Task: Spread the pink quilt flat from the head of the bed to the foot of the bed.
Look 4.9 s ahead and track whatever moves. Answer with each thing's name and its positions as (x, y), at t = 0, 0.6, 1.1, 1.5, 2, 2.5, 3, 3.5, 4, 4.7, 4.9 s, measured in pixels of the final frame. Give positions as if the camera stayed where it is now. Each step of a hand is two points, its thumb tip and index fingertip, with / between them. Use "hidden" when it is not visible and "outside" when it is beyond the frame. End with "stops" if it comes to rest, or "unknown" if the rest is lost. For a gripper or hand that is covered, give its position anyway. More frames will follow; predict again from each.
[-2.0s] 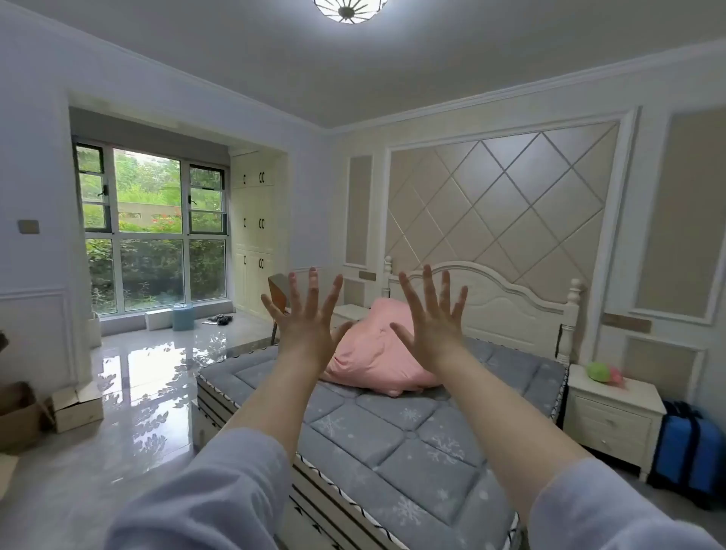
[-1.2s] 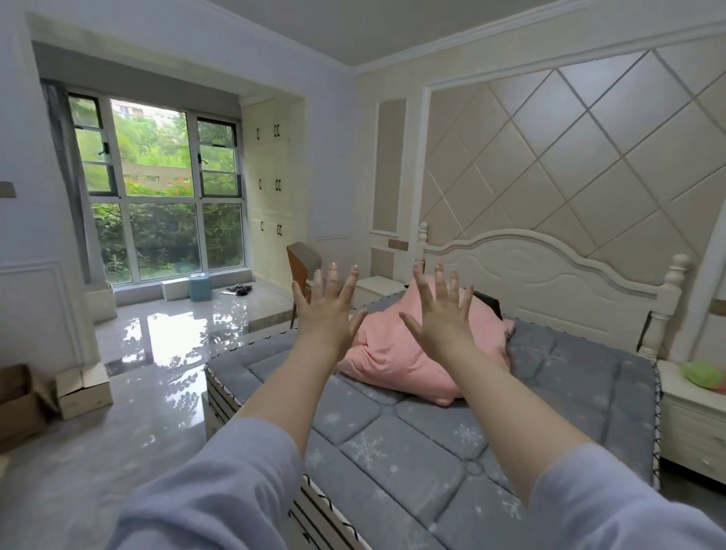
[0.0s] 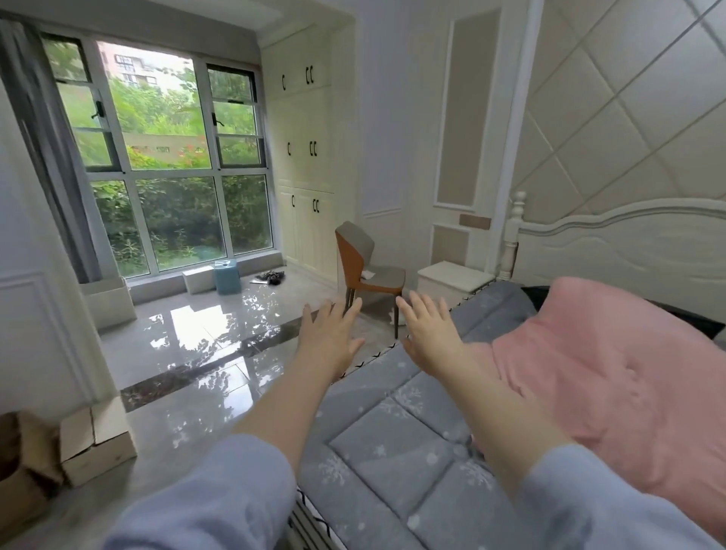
left hand: (365, 330)/(358, 291) (244, 276)/(246, 256) (258, 248)/(263, 233) (273, 231)/(277, 218) (317, 229)/(325, 220) (379, 226)/(389, 216) (424, 230)/(436, 221) (472, 247)/(488, 239) (517, 262)/(536, 258) (572, 298)/(615, 289) (576, 312)/(620, 303)
right hand: (403, 333)/(400, 294) (279, 277)/(284, 253) (287, 248)/(292, 230) (294, 235)/(297, 219) (331, 235)/(337, 221) (391, 230)/(399, 219) (433, 232)/(443, 223) (479, 250)/(493, 242) (519, 268)/(536, 261) (571, 309)/(602, 302) (573, 323)/(619, 314)

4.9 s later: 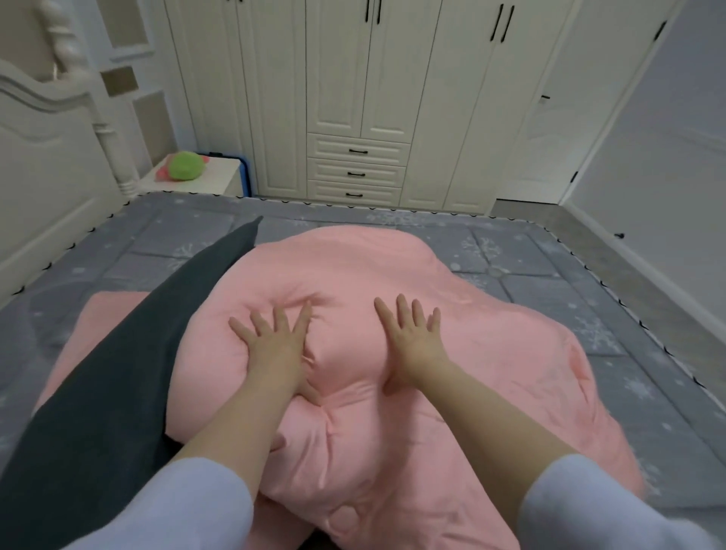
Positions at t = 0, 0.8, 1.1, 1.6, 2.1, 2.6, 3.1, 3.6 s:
pink quilt: (374, 374) (380, 408) (383, 442) outside outside (387, 463) (387, 463) (396, 458)
dark green pillow: (113, 397) (107, 451) (69, 512) outside hidden (136, 426) stops
left hand: (320, 397)/(305, 300) (297, 439)/(299, 429) (265, 541)/(273, 513) outside unknown
right hand: (387, 390)/(380, 298) (384, 422)/(375, 417) (393, 516)/(389, 501) outside unknown

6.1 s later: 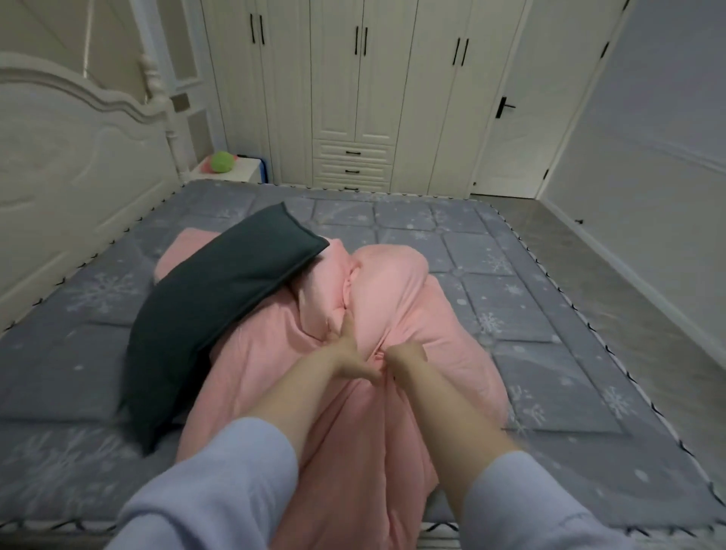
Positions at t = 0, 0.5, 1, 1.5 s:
pink quilt: (352, 374) (330, 376) (323, 380) (321, 405)
left hand: (379, 378)/(342, 309) (405, 361)/(357, 318) (388, 354)/(357, 318) (350, 365)/(331, 346)
right hand: (386, 349)/(388, 347) (410, 317)/(401, 341) (409, 301)/(407, 286) (407, 306)/(377, 265)

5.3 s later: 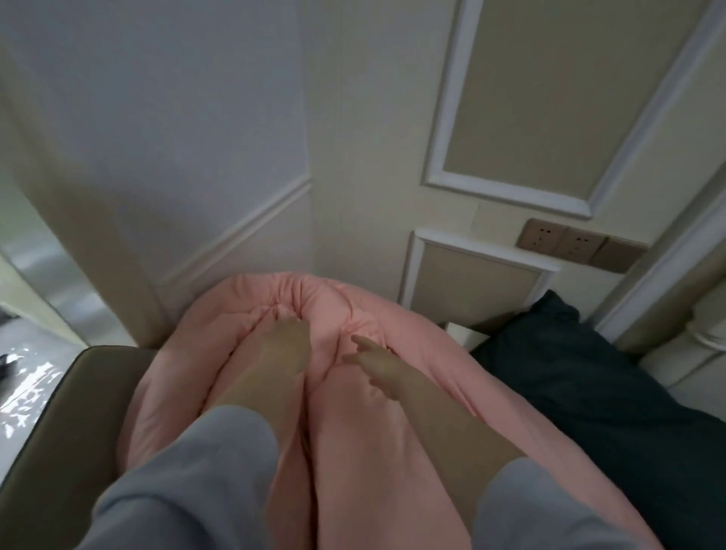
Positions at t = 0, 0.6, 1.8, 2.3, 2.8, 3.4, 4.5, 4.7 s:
pink quilt: (352, 414) (409, 429) (311, 384) (331, 398) (354, 414) hidden hidden hidden
left hand: (299, 338)/(297, 312) (443, 333)/(450, 319) unknown
right hand: (343, 357)/(353, 335) (479, 357)/(496, 341) (316, 343)/(352, 291) unknown

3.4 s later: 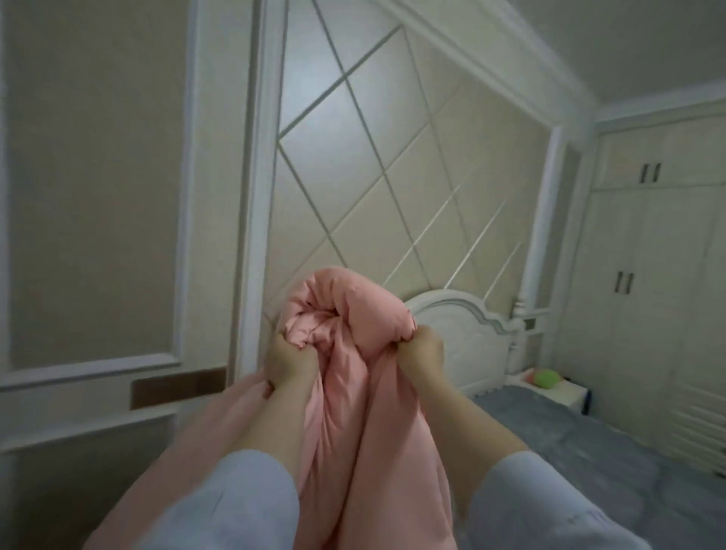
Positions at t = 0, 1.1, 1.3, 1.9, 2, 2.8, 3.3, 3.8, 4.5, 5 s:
pink quilt: (352, 425) outside outside outside outside outside (512, 527) (557, 401) (512, 473) (517, 474)
left hand: (304, 344)/(294, 335) (655, 421)/(625, 409) (635, 440)/(608, 428) outside/(491, 527) outside/(478, 546) outside/(400, 541) (437, 456)/(421, 497) (518, 313)/(514, 312) (436, 413)/(432, 416) (437, 470)/(416, 470)
right hand: (406, 342)/(403, 347) outside (686, 454)/(687, 445) (562, 536)/(567, 529) (548, 549)/(550, 545) (459, 545)/(452, 543) (490, 432)/(489, 434) (591, 311)/(594, 311) (499, 411)/(508, 413) (467, 457)/(474, 454)

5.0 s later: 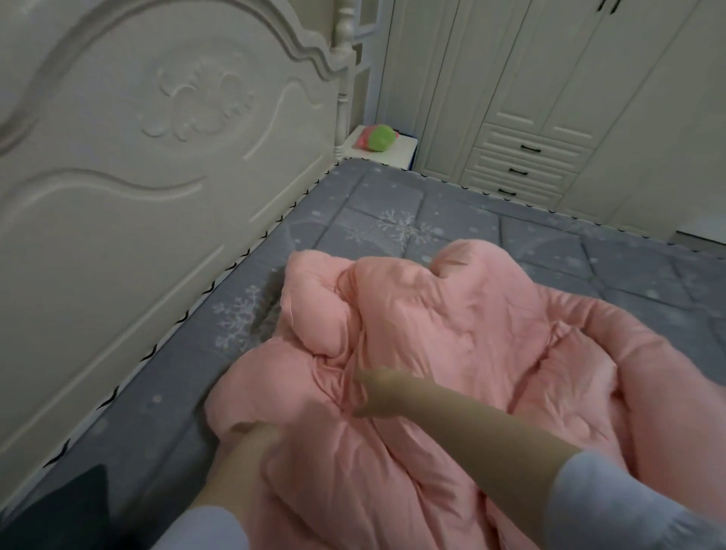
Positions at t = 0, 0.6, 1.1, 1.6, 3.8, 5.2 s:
pink quilt: (454, 403) (462, 437) outside outside (486, 288) outside
left hand: (292, 426)/(249, 434) (305, 384)/(293, 396) outside outside (514, 216)/(473, 180) outside
right hand: (354, 408)/(358, 376) (322, 467)/(342, 371) outside/(329, 549) outside (540, 177)/(540, 170) outside

